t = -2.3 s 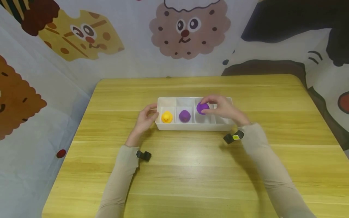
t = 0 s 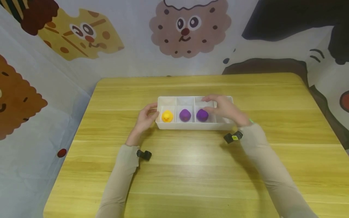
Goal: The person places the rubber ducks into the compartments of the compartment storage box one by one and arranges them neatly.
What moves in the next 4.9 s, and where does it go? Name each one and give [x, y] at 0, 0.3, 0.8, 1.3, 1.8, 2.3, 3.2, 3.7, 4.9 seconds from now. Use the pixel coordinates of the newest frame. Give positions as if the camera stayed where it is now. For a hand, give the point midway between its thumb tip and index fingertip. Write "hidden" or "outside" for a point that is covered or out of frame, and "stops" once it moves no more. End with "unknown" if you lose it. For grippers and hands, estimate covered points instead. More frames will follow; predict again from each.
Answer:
green rubber duck: [250, 122] [250, 122] [250, 122] [250, 122] [250, 122] [250, 122] [248, 125] [252, 121] [253, 106]
right hand: [204, 104] [210, 100] [225, 96] [239, 99] [249, 108] [249, 119] [250, 123] [254, 120] [255, 104]

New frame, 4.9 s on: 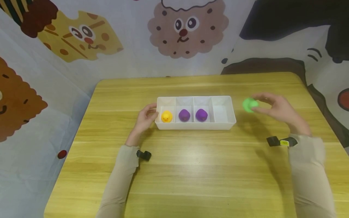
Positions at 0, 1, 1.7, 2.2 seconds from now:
green rubber duck: [250, 105] [229, 99] [221, 108] [221, 111]
right hand: [253, 104] [231, 98] [223, 107] [220, 112]

